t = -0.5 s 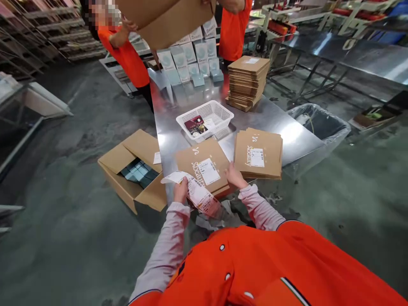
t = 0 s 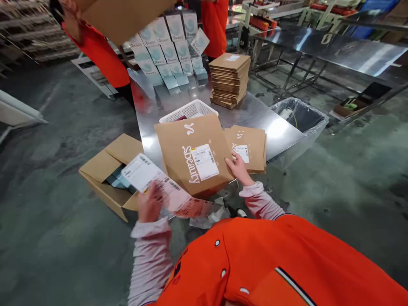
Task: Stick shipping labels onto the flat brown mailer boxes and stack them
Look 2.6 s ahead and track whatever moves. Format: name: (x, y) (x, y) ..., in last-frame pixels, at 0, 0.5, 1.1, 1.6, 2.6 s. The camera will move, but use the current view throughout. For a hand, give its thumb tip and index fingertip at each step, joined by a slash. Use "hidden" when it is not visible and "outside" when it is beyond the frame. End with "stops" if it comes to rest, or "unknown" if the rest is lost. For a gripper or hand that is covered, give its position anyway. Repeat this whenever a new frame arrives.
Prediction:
strip of shipping labels: (164, 189) (213, 199) (220, 208) (208, 203) (186, 170)
flat brown mailer with large logo: (194, 154) (241, 150) (241, 150) (241, 150) hidden
flat brown mailer with large logo: hidden (189, 172) (189, 172) (189, 172) (224, 144)
white shipping label: (205, 162) (240, 153) (240, 153) (240, 153) hidden
white shipping label: (142, 172) (211, 182) (217, 201) (196, 184) (231, 151)
left hand: (155, 184)/(155, 184) (217, 209)/(213, 204) (213, 199)/(212, 202) (207, 194)/(205, 192) (181, 167)/(183, 166)
right hand: (227, 158)/(230, 153) (218, 188)/(212, 183) (213, 196)/(211, 193) (191, 173)/(193, 171) (247, 148)/(250, 143)

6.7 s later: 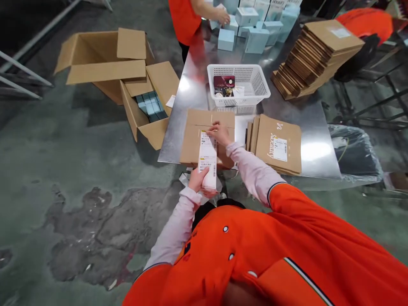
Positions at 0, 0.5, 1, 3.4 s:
strip of shipping labels: (208, 173) (187, 153) hidden (220, 150)
flat brown mailer with small print: (207, 137) (207, 137) (260, 130) hidden
flat brown mailer with small print: hidden hidden (218, 131) (284, 146)
white shipping label: (208, 144) (208, 145) (260, 138) hidden
left hand: (212, 169)/(210, 168) (184, 153)/(186, 157) unknown
right hand: (207, 134)/(209, 132) (212, 161)/(211, 154) (281, 143)/(287, 139) (262, 158)/(275, 143)

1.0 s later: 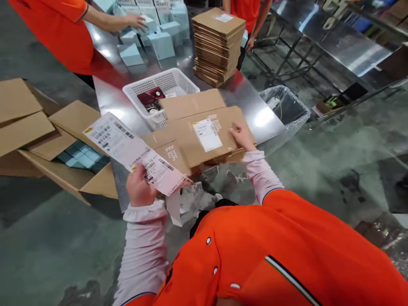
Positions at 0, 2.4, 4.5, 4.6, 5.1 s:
strip of shipping labels: hidden (170, 168) (189, 160) (198, 164) (171, 149)
flat brown mailer with small print: (164, 150) (226, 132) hidden hidden hidden
flat brown mailer with small print: hidden (162, 165) (227, 129) stops
white shipping label: hidden hidden (182, 150) (192, 152) (165, 133)
right hand: (224, 130)/(228, 124) (214, 153)/(219, 133) (214, 143)/(215, 139) (195, 151)/(192, 148) (171, 145)/(170, 140)

